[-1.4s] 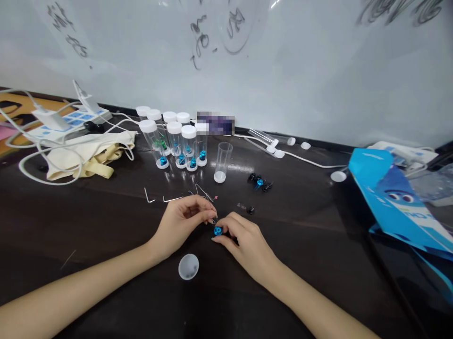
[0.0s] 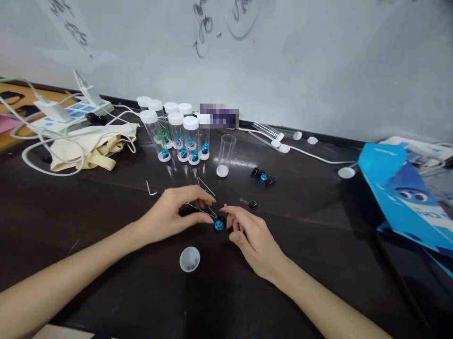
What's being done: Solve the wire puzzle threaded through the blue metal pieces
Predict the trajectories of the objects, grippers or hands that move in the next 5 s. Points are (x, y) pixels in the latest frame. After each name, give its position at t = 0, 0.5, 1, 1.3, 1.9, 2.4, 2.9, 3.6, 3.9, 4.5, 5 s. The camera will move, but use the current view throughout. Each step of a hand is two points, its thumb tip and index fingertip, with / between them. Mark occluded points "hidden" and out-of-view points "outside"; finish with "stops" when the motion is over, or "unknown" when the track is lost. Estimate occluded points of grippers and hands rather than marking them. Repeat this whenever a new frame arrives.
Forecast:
white plastic cap holding tiny screws: (190, 259) (190, 259) (190, 259) (190, 259) (190, 259) (197, 255) (201, 256) stops
silver hex key: (175, 193) (176, 194) (195, 233) (221, 286) (216, 259) (214, 250) (209, 259) stops
left hand: (211, 215)/(214, 204) (175, 188)/(174, 196) (185, 195)/(189, 197) (219, 273)/(227, 279) (185, 292)/(194, 259) (192, 266)/(205, 263) (198, 266)/(209, 267) (200, 266)/(212, 267) stops
right hand: (228, 232)/(219, 216) (253, 224)/(234, 219) (249, 232)/(235, 225) (225, 299)/(218, 264) (223, 251)/(222, 262) (224, 248)/(218, 252) (218, 257)/(215, 263) stops

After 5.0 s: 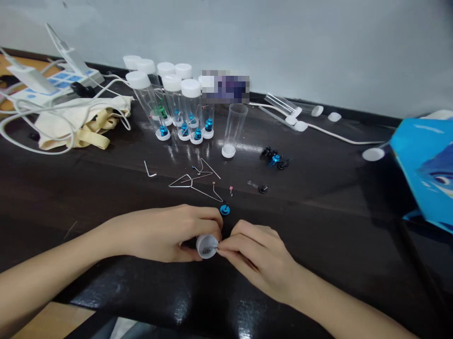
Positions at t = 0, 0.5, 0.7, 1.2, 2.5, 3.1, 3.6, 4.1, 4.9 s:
white plastic cap holding tiny screws: (207, 246) (207, 246) (206, 246) (206, 247) (204, 246) (201, 241) (192, 203) hidden hidden
silver hex key: (214, 248) (215, 248) (215, 249) (215, 248) (214, 248) (215, 245) (244, 219) (246, 210) (235, 214)
left hand: (207, 254)/(220, 257) (205, 256)/(219, 256) (204, 256)/(218, 256) (203, 257)/(217, 258) (198, 256)/(212, 257) (199, 256)/(214, 247) (192, 214)/(205, 197) (230, 218)/(229, 207) (223, 217)/(230, 202)
right hand: (224, 248)/(220, 254) (223, 249)/(221, 255) (224, 249)/(221, 253) (223, 247)/(222, 253) (224, 249)/(220, 254) (226, 243)/(222, 250) (249, 216)/(249, 225) (250, 213)/(251, 220) (246, 219)/(242, 223)

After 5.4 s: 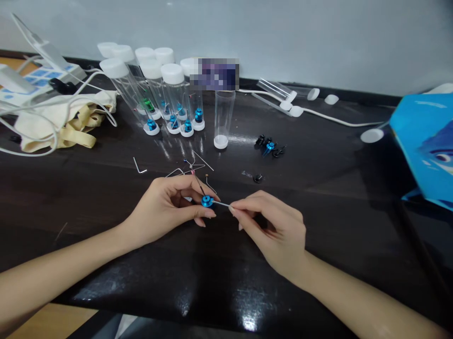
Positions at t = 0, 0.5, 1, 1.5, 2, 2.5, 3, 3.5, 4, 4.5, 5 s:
blue and black metal piece with pink-tipped wire: (207, 202) (207, 202) (208, 202) (206, 202) (202, 205) (199, 193) (200, 196) (200, 197) (201, 201) stops
left hand: (215, 213)/(216, 202) (214, 212)/(214, 202) (214, 213)/(213, 206) (214, 209)/(218, 205) (211, 209)/(219, 211) (211, 198)/(211, 202) (210, 202)/(212, 201) (209, 203)/(216, 200) (209, 206)/(214, 209) (211, 209)/(217, 207) (213, 209)/(218, 207)
right hand: (236, 209)/(231, 212) (235, 211)/(230, 215) (236, 210)/(229, 216) (233, 213)/(227, 221) (225, 214)/(225, 220) (239, 210)/(222, 202) (240, 213)/(223, 211) (238, 211)/(224, 210) (233, 210)/(224, 206) (233, 205)/(229, 211) (235, 208)/(226, 213)

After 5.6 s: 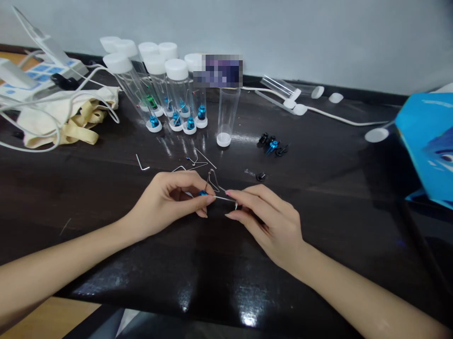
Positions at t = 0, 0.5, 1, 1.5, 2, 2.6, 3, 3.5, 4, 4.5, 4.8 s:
blue and black metal piece with pink-tipped wire: (203, 194) (204, 196) (205, 200) (206, 201) (206, 203) (203, 194) (206, 201) (206, 200) (207, 202) (206, 204) (202, 194)
left hand: (215, 201)/(215, 204) (218, 203)/(217, 202) (216, 206)/(220, 207) (217, 208)/(219, 206) (217, 211)/(221, 208) (214, 201)/(215, 202) (217, 207)/(219, 208) (218, 207)/(219, 206) (218, 210)/(221, 206) (217, 209)/(221, 208) (216, 201)/(216, 203)
right hand: (232, 210)/(225, 199) (238, 209)/(226, 204) (246, 207)/(224, 207) (237, 207)/(230, 211) (236, 207)/(231, 211) (236, 208)/(227, 204) (243, 209)/(226, 205) (236, 205)/(233, 206) (240, 209)/(228, 209) (238, 210)/(224, 210) (233, 209)/(225, 204)

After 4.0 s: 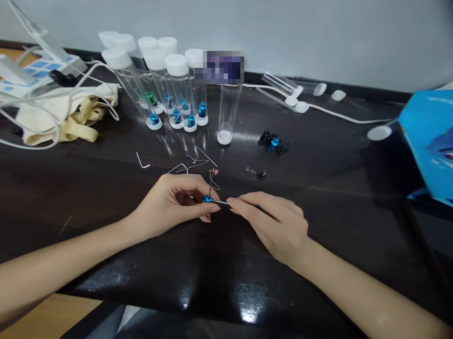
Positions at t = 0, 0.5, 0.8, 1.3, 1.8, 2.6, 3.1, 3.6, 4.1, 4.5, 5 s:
left hand: (219, 208)/(222, 204) (218, 207)/(222, 206) (217, 199)/(217, 201) (219, 208)/(220, 210) (219, 205)/(219, 207) (217, 206)/(220, 208) (219, 207)/(220, 208) (220, 207)/(220, 207) (221, 209)/(218, 210) (219, 210)/(221, 213) (220, 204)/(219, 204)
right hand: (241, 207)/(229, 207) (239, 208)/(225, 208) (234, 207)/(226, 202) (244, 210)/(226, 208) (237, 207)/(228, 210) (231, 209)/(226, 202) stops

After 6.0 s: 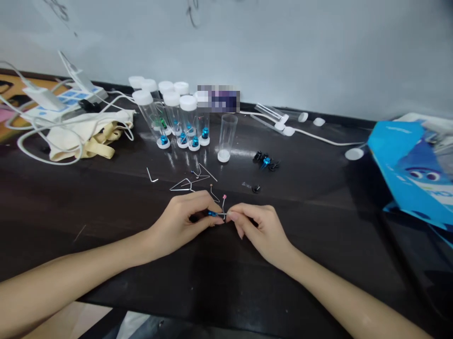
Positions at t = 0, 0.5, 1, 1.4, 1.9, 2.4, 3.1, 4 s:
blue and black metal piece with pink-tipped wire: (212, 215) (214, 210) (204, 187) (212, 195) (233, 224) (238, 238) (230, 218) (226, 211)
silver hex key: (223, 215) (224, 211) (230, 198) stops
small black round knob: (256, 189) (256, 189) hidden hidden hidden hidden (242, 205) (243, 213)
left hand: (221, 221)/(222, 220) (222, 215)/(222, 212) (207, 181)/(212, 180) (215, 195)/(215, 190) (236, 226)/(238, 220) (243, 250)/(243, 235) (236, 224)/(235, 212) (227, 216)/(228, 205)
right hand: (230, 213)/(227, 226) (228, 211)/(227, 226) (239, 200)/(232, 204) (257, 186)/(250, 180) (257, 186)/(257, 191) (256, 185)/(247, 187) (248, 205)/(230, 185) (246, 215)/(237, 202)

